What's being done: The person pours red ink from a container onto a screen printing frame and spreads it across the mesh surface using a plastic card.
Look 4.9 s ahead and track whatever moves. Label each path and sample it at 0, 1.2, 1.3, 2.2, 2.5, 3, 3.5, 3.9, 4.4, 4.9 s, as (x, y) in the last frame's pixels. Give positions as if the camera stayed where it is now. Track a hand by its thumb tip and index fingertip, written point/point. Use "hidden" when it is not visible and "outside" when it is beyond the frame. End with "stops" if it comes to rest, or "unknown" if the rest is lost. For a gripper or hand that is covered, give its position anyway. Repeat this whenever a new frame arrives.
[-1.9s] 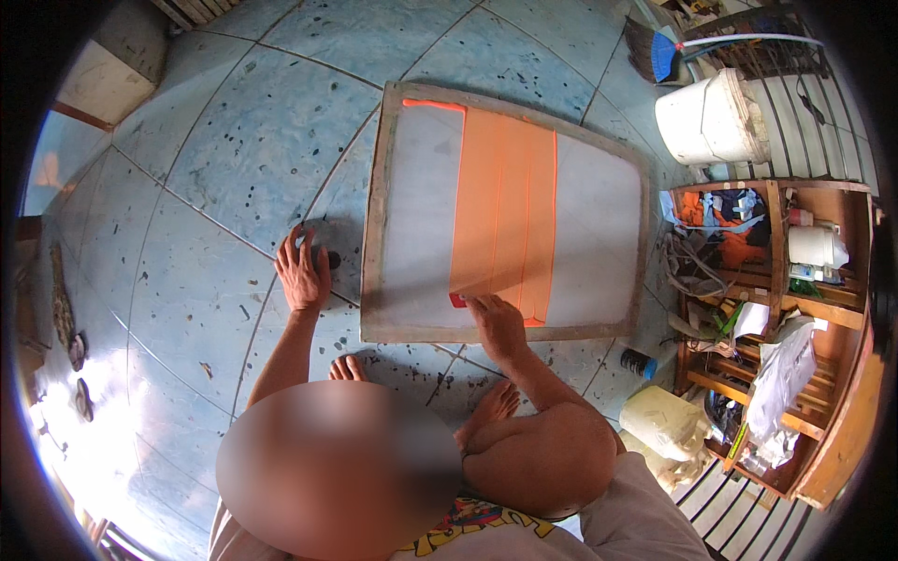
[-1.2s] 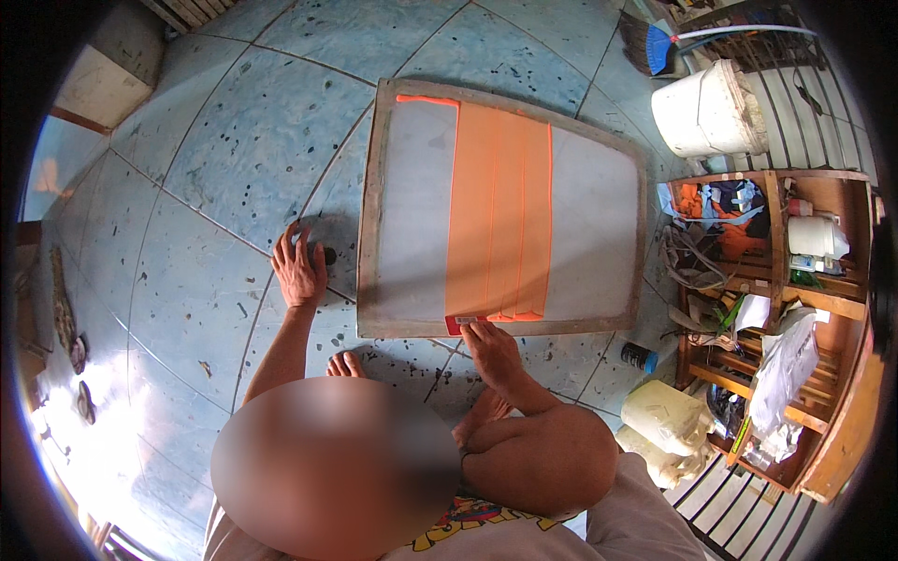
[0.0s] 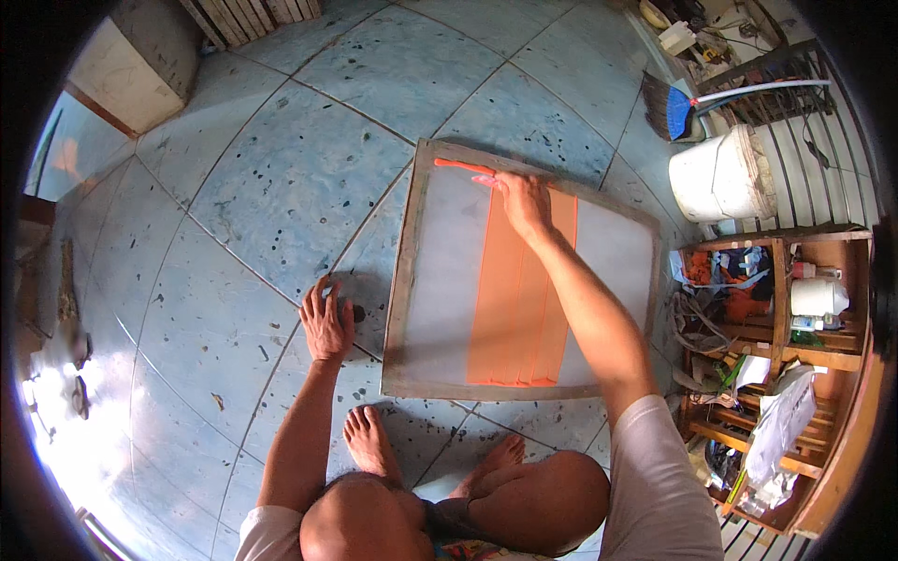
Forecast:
red and white plastic card: (487, 181) (478, 173) (483, 173) (464, 267) (458, 311) (451, 358) (448, 381) (449, 383) (463, 281) (458, 160)
right hand: (506, 186)/(501, 181) (491, 172)/(481, 167) (494, 175)/(485, 172) (479, 275)/(469, 271) (467, 320)/(462, 312) (458, 372)/(454, 356) (451, 401)/(451, 386) (451, 400)/(450, 385) (471, 293)/(462, 282) (471, 161)/(464, 154)

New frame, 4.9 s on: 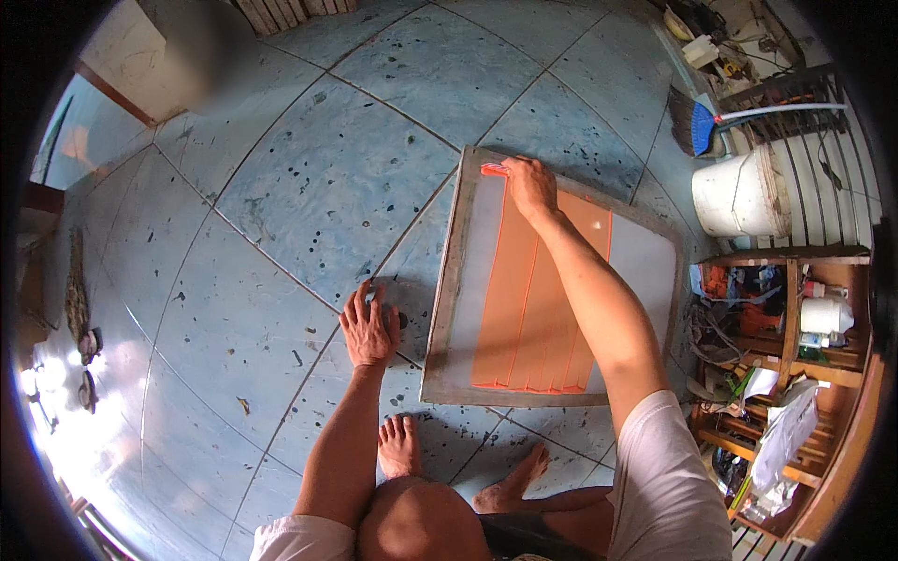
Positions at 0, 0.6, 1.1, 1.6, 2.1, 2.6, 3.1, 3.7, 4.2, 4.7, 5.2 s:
red and white plastic card: (498, 168) (498, 176) (488, 209) (480, 256) (473, 295) (464, 338) (455, 383) (456, 385) (496, 368) (574, 346) (597, 373)
right hand: (512, 170)/(503, 163) (506, 176)/(502, 179) (498, 214)/(496, 215) (491, 265)/(486, 262) (481, 309)/(478, 303) (470, 356)/(469, 346) (455, 402)/(454, 385) (456, 404)/(457, 387) (504, 376)/(504, 367) (573, 350)/(578, 346) (600, 376)/(604, 370)

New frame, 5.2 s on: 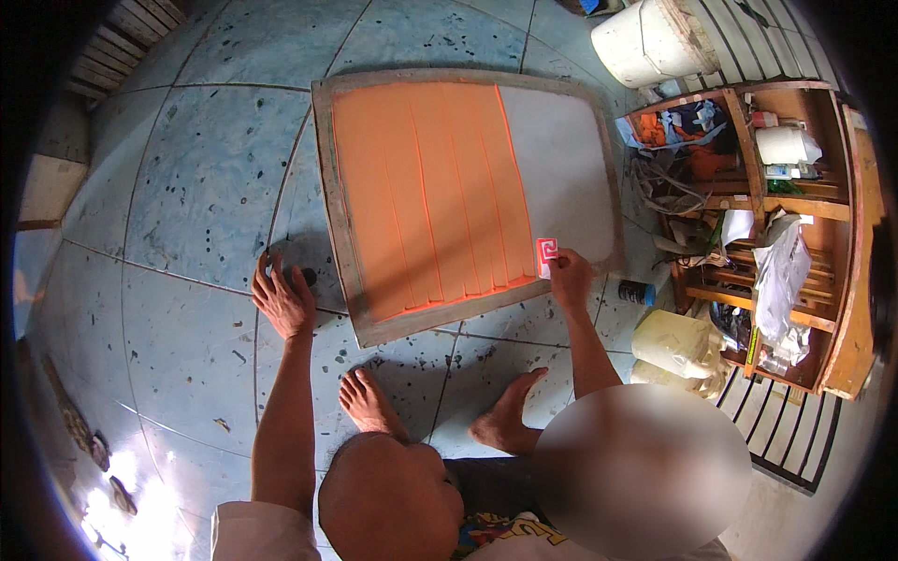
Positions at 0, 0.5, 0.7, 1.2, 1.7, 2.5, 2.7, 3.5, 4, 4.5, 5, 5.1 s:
red and white plastic card: (547, 257) (541, 257) (537, 258) (504, 265) (442, 281) (376, 295) (380, 291) (401, 299) (403, 313) (385, 289) (367, 194) (365, 187)
right hand: (551, 260)/(554, 252) (547, 260)/(548, 253) (540, 263)/(541, 256) (504, 272)/(506, 264) (440, 289)/(440, 273) (375, 305)/(378, 296) (383, 298)/(384, 292) (416, 300)/(407, 295) (416, 321)/(406, 315) (396, 286)/(395, 283) (374, 190)/(375, 185) (374, 184)/(375, 179)

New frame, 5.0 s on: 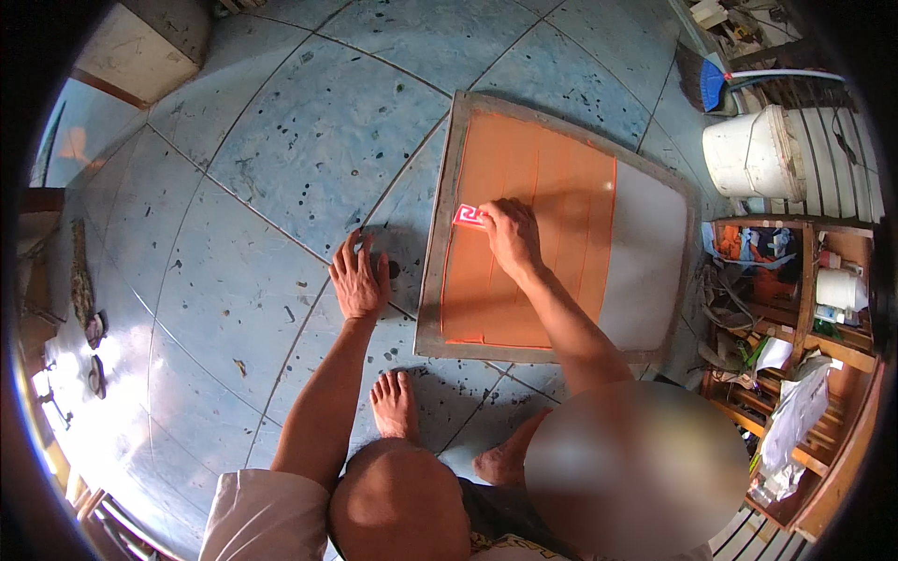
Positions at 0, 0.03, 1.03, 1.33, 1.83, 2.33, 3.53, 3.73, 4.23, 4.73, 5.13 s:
red and white plastic card: (471, 216) (472, 208) (490, 117) (480, 124) (519, 135) (575, 156) (618, 173) (612, 171) (594, 156) (508, 133) (468, 126)
right hand: (480, 215)/(482, 210) (481, 209)/(484, 204) (498, 118)/(500, 117) (477, 117)/(486, 122) (516, 133)/(522, 134) (575, 155)/(580, 156) (619, 170)/(622, 173) (613, 171)/(615, 172) (592, 158)/(594, 159) (509, 137)/(509, 147) (466, 126)/(470, 130)

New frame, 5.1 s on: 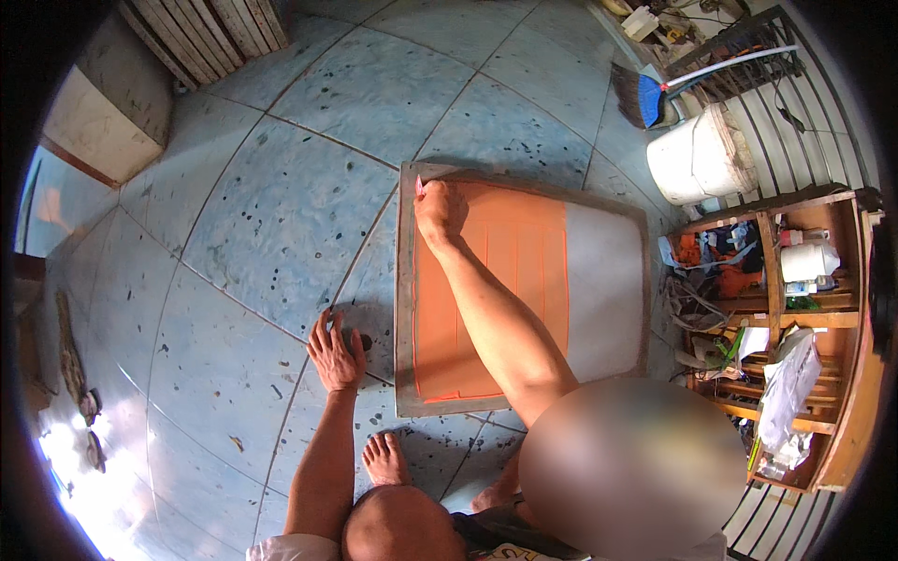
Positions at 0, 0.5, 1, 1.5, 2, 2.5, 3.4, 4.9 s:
red and white plastic card: (420, 192) (569, 222) (577, 236) (541, 227) (445, 218) (430, 224) (488, 231) (667, 435)
left hand: (353, 333)/(338, 314) (354, 333)/(339, 313) (356, 330)/(340, 311) (350, 334)/(334, 314) (351, 331)/(337, 311) (350, 330)/(335, 311) (355, 328)/(339, 310) (633, 416)/(658, 379)
right hand: (418, 193)/(422, 196) (566, 219)/(572, 220) (580, 234)/(583, 233) (540, 215)/(540, 233) (448, 223)/(448, 226) (428, 220)/(432, 222) (486, 230)/(487, 230) (670, 440)/(665, 430)

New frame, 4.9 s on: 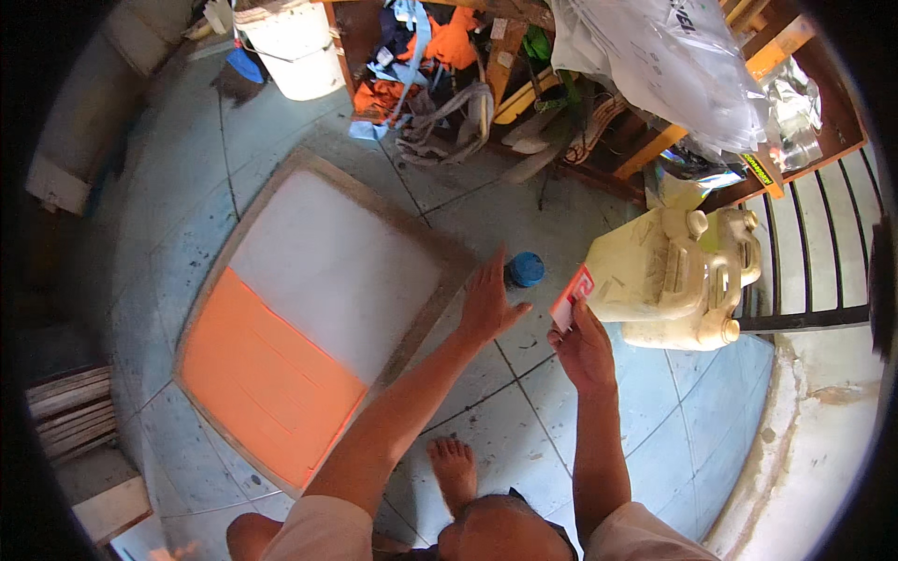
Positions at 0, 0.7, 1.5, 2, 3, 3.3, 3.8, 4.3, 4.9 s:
red and white plastic card: (572, 297) (483, 298) (387, 338) (339, 306) (222, 393) (209, 417) (202, 413) (226, 441) (234, 439)
small black ink jar: (518, 275) (458, 372) (423, 385) (366, 358) (286, 436) (275, 461) (261, 455) (254, 440) (259, 447)
blue jar lid: (526, 268) (454, 385) (372, 441) (272, 441) (230, 537) stops
left hand: (526, 303)/(499, 244) (482, 393)/(420, 343) (414, 446)/(390, 411) (322, 396)/(287, 377) (278, 489)/(215, 481) (274, 488)/(204, 479) (282, 474)/(240, 456) (276, 469)/(238, 440) (283, 475)/(238, 442)
right hand: (581, 300)/(564, 293) (495, 297)/(469, 301) (408, 346)/(383, 356) (355, 315)/(329, 326) (224, 379)/(226, 411) (215, 406)/(213, 431) (207, 419)/(209, 417) (232, 442)/(217, 441) (242, 429)/(224, 441)

